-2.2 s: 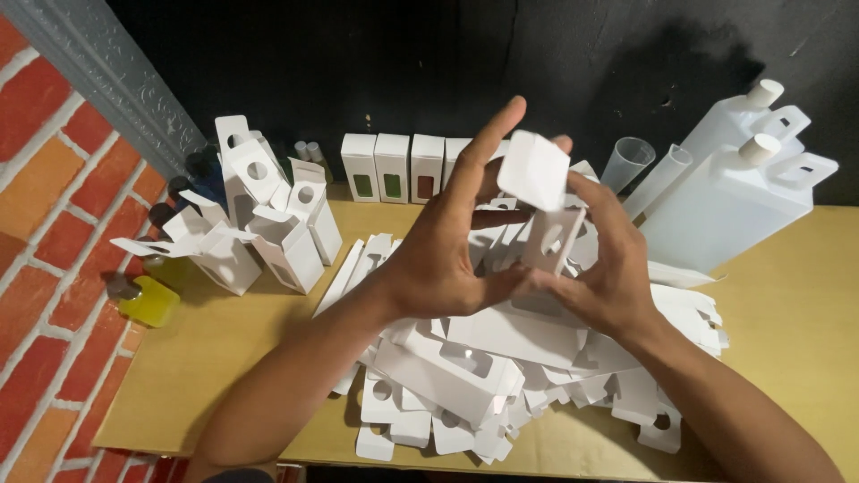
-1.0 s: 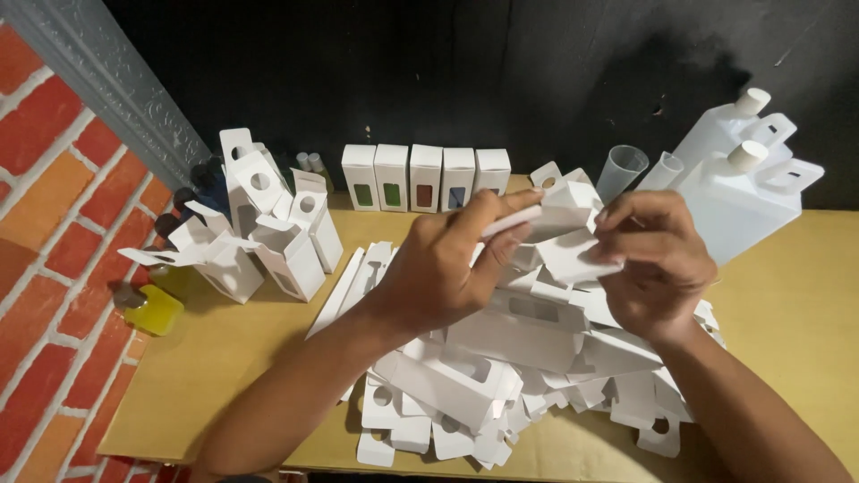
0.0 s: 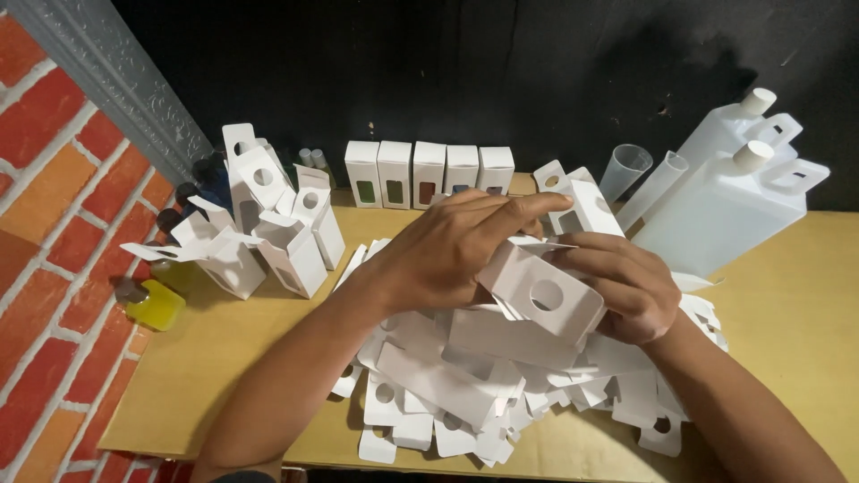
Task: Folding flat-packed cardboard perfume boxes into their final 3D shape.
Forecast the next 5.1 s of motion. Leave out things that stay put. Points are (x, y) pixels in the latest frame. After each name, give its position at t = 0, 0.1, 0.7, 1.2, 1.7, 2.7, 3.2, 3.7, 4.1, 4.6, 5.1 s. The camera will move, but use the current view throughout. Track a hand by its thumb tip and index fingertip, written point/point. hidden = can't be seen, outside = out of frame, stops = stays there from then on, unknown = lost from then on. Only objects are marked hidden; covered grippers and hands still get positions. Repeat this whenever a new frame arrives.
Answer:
white cardboard perfume box with window: (534, 272) (535, 272) (514, 221) (496, 219) (511, 240) (587, 215) (594, 231) (569, 243) (568, 248) (575, 240) (577, 244)
left hand: (532, 286)/(560, 206) (532, 281)/(558, 205) (537, 264)/(519, 158) (511, 187)/(480, 159) (528, 188)/(494, 190) (553, 284)/(559, 172) (550, 223)/(573, 186) (524, 277)/(562, 203) (559, 278)/(570, 192) (560, 254)/(584, 243) (557, 257)/(577, 245)
right hand: (564, 304)/(586, 284) (557, 322)/(585, 284) (527, 295)/(602, 171) (514, 287)/(544, 200) (528, 260)/(528, 240) (592, 224)/(597, 193) (575, 251)/(604, 195) (558, 278)/(606, 201) (536, 271)/(599, 222) (545, 251)/(611, 212) (538, 267)/(603, 212)

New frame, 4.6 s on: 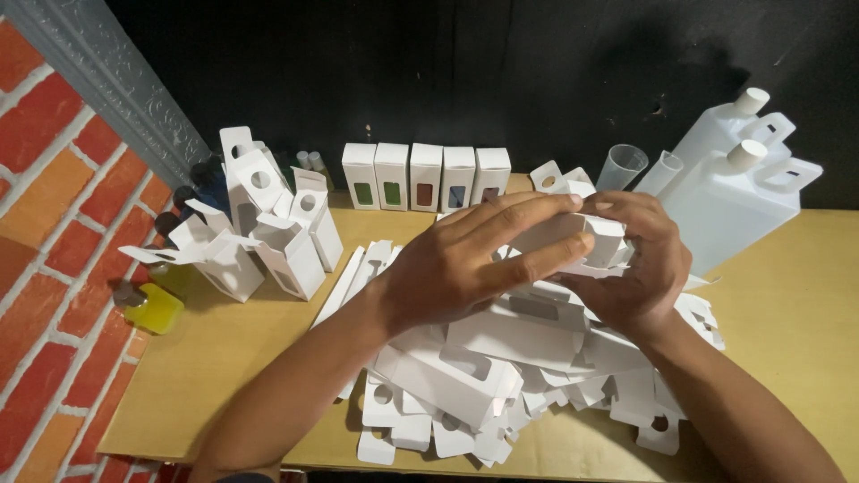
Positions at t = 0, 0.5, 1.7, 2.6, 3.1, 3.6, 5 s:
left hand: (556, 256)/(579, 245) (553, 259)/(572, 246) (548, 264)/(559, 225) (551, 268)/(553, 241) (554, 272)/(534, 246) (556, 279)/(561, 246) (555, 289)/(551, 265)
right hand: (542, 252)/(606, 214) (535, 269)/(598, 213) (538, 279)/(593, 252) (553, 280)/(608, 261) (548, 280)/(589, 250) (542, 266)/(603, 218) (561, 287)/(592, 255)

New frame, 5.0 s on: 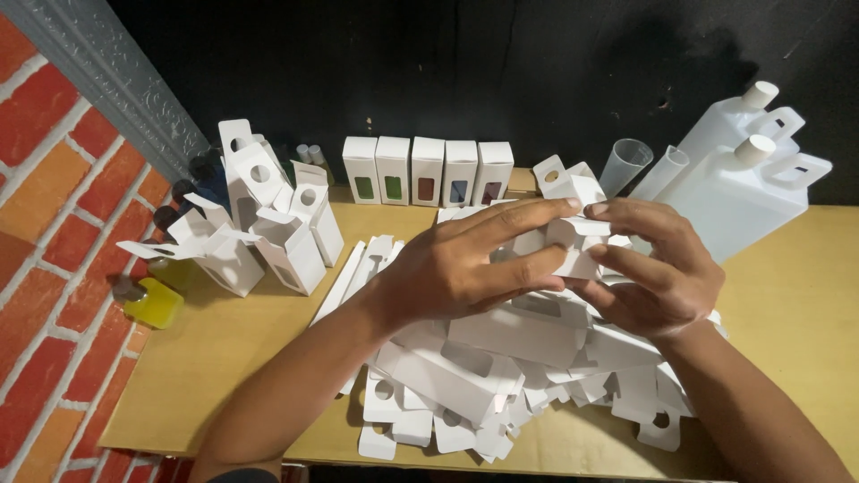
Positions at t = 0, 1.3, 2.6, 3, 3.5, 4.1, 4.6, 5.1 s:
left hand: (559, 285)/(555, 261) (558, 266)/(558, 238) (559, 286)/(554, 249) (552, 281)/(557, 240) (550, 280)/(571, 229) (584, 305)/(555, 196) (544, 255)/(571, 214) (545, 258)/(565, 215)
right hand: (565, 283)/(597, 251) (544, 266)/(577, 233) (551, 275)/(600, 249) (551, 276)/(622, 246) (571, 290)/(620, 169) (542, 282)/(624, 214) (575, 287)/(591, 253) (585, 271)/(590, 249)

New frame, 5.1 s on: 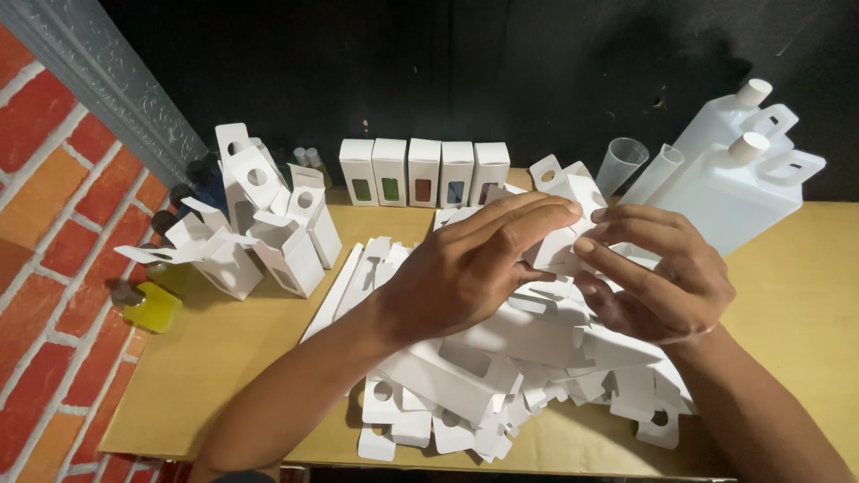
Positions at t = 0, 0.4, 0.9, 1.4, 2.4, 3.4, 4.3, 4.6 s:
white cardboard perfume box with window: (560, 241) (554, 239) (547, 236) (546, 227) (594, 197) (543, 250) (577, 211) (576, 183)
left hand: (540, 258)/(559, 216) (551, 253)/(566, 221) (564, 263)/(573, 230) (540, 255)/(542, 199) (553, 259)/(563, 265) (525, 236)/(546, 203) (556, 259)/(546, 167) (535, 259)/(532, 182)
right hand: (580, 271)/(585, 248) (572, 263)/(592, 256) (566, 266)/(582, 257) (560, 272)/(564, 229) (616, 226)/(585, 161) (590, 260)/(565, 208) (569, 247)/(572, 237) (561, 233)/(567, 197)

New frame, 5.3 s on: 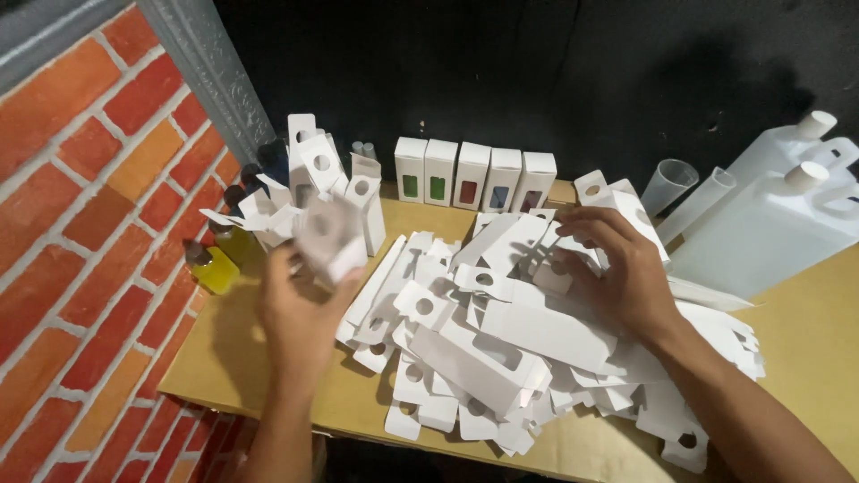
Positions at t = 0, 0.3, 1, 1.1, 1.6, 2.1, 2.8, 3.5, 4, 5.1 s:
white cardboard perfume box with window: (330, 241) (282, 267) (284, 253) stops
white cardboard perfume box with window: (507, 241) (507, 241) (507, 241) (507, 241) (507, 241) (514, 237) (516, 199) (534, 218) (557, 237) (571, 223)
left hand: (365, 275)/(304, 245) (321, 291)/(252, 273) (318, 289)/(229, 241) (313, 297)/(218, 248) (475, 300)/(467, 284) (528, 261)/(493, 230) (521, 209)/(500, 199) (519, 206)/(558, 211) (579, 263)/(587, 186) (571, 264)/(591, 165)
right hand: (557, 252)/(557, 231) (560, 255)/(554, 233) (565, 255)/(558, 233) (566, 252)/(561, 232) (562, 270)/(561, 241) (543, 299)/(544, 266) (540, 285)/(546, 249) (574, 240)/(597, 210) (573, 252)/(593, 214) (588, 277)/(603, 245)

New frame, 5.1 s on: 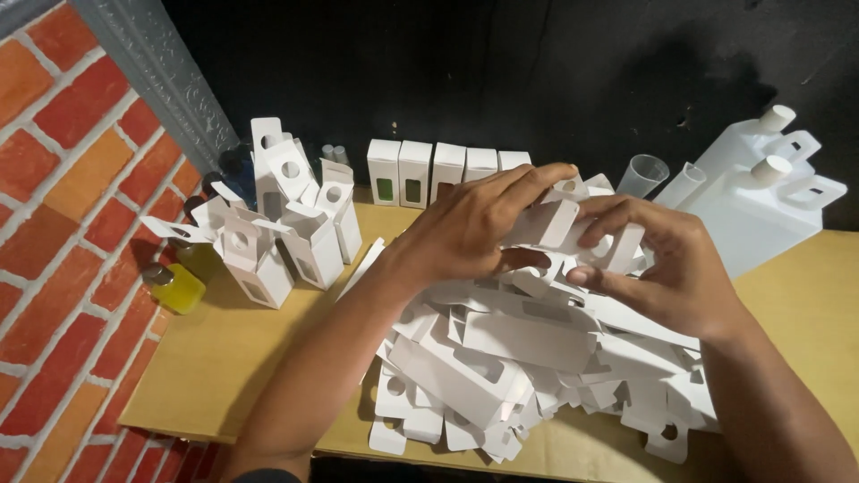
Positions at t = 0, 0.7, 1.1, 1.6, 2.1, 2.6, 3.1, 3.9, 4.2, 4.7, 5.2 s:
white cardboard perfume box with window: (553, 228) (556, 251) (556, 243) (561, 207) (566, 220) (549, 255) (575, 220) (564, 210) (596, 251) (594, 261) (585, 260)
left hand: (556, 271)/(571, 168) (580, 263)/(568, 217) (568, 231)/(567, 228) (570, 249)/(553, 271) (576, 251)/(580, 290) (569, 201)/(573, 202) (498, 208)/(522, 118) (595, 258)/(555, 153) (593, 273)/(611, 219) (564, 284)/(629, 243) (565, 271)/(611, 233)
right hand: (572, 282)/(585, 249) (571, 362)/(594, 308) (580, 395)/(614, 332) (658, 252)/(657, 203) (594, 277)/(575, 207) (532, 314)/(565, 183) (558, 256)/(595, 177) (539, 270)/(552, 227) (559, 267)/(599, 168) (578, 227)/(605, 192) (577, 221)/(609, 193)

